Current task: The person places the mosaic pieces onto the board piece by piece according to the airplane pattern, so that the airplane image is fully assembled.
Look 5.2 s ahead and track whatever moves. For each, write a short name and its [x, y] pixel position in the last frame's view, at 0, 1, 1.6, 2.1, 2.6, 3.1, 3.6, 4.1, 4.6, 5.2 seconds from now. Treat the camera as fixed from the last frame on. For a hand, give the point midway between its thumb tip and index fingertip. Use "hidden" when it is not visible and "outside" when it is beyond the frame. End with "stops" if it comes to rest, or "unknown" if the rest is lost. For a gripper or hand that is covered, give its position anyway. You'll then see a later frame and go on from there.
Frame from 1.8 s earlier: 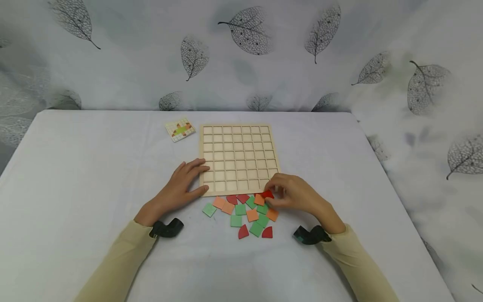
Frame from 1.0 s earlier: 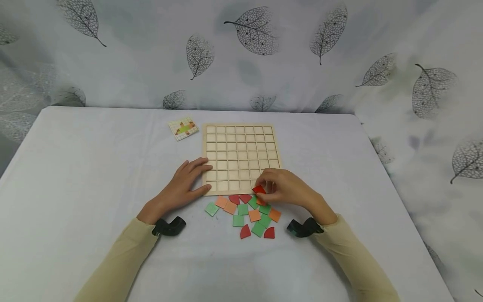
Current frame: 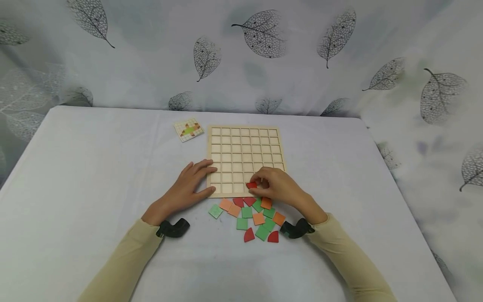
orange square tile: [266, 203] [266, 203] [266, 203] [266, 203] [266, 203] [266, 203] [268, 205] [268, 204] [267, 198] [264, 191]
right hand: [253, 189] [251, 189] [253, 189] [261, 188] [264, 193] [267, 204] [267, 208] [268, 207] [266, 202] [264, 192]

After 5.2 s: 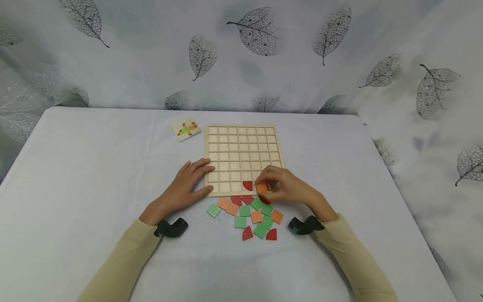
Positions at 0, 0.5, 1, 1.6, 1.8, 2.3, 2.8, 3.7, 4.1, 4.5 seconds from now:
orange square tile: [262, 189] [259, 183] [256, 179] [249, 175] stops
right hand: [262, 190] [258, 187] [255, 182] [251, 179] [252, 179] [251, 178] [251, 178] [254, 185] [257, 194] [260, 204]

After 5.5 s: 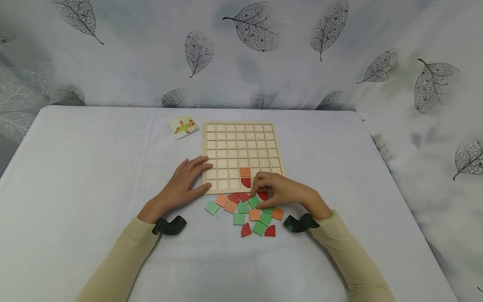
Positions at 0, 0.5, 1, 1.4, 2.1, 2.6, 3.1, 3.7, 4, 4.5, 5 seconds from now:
green square tile: [254, 202] [255, 201] [255, 198] [255, 194] [257, 182] [258, 174] [257, 166] [256, 163] stops
right hand: [257, 205] [258, 204] [259, 200] [259, 196] [261, 184] [262, 176] [261, 168] [259, 165] stops

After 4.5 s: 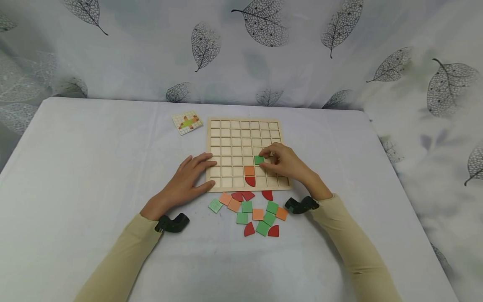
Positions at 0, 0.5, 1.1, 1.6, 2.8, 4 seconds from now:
right hand: [263, 162] [263, 163] [265, 167] [268, 174] [274, 206] [273, 210]

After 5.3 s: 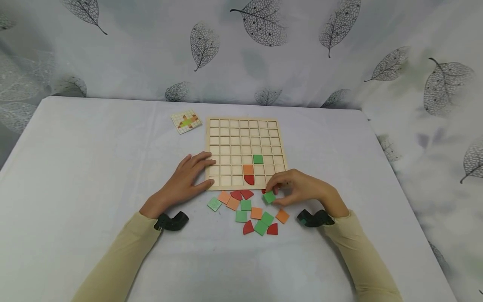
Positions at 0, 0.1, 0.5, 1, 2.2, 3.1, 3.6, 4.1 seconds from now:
green square tile: [269, 197] [269, 195] [269, 187] [267, 181] [264, 162] [262, 150] [260, 149] [257, 149]
right hand: [274, 200] [274, 198] [273, 189] [271, 183] [268, 164] [266, 152] [263, 151] [260, 150]

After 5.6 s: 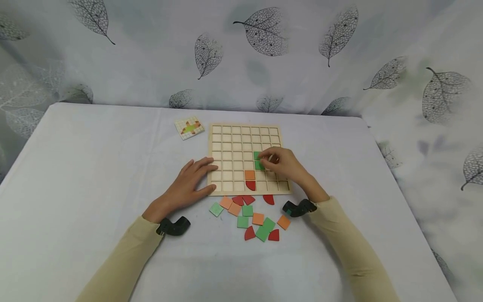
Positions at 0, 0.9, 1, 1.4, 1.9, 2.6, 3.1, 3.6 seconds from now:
right hand: [262, 160] [256, 180] [255, 182] [254, 187] [252, 198] [249, 211] stops

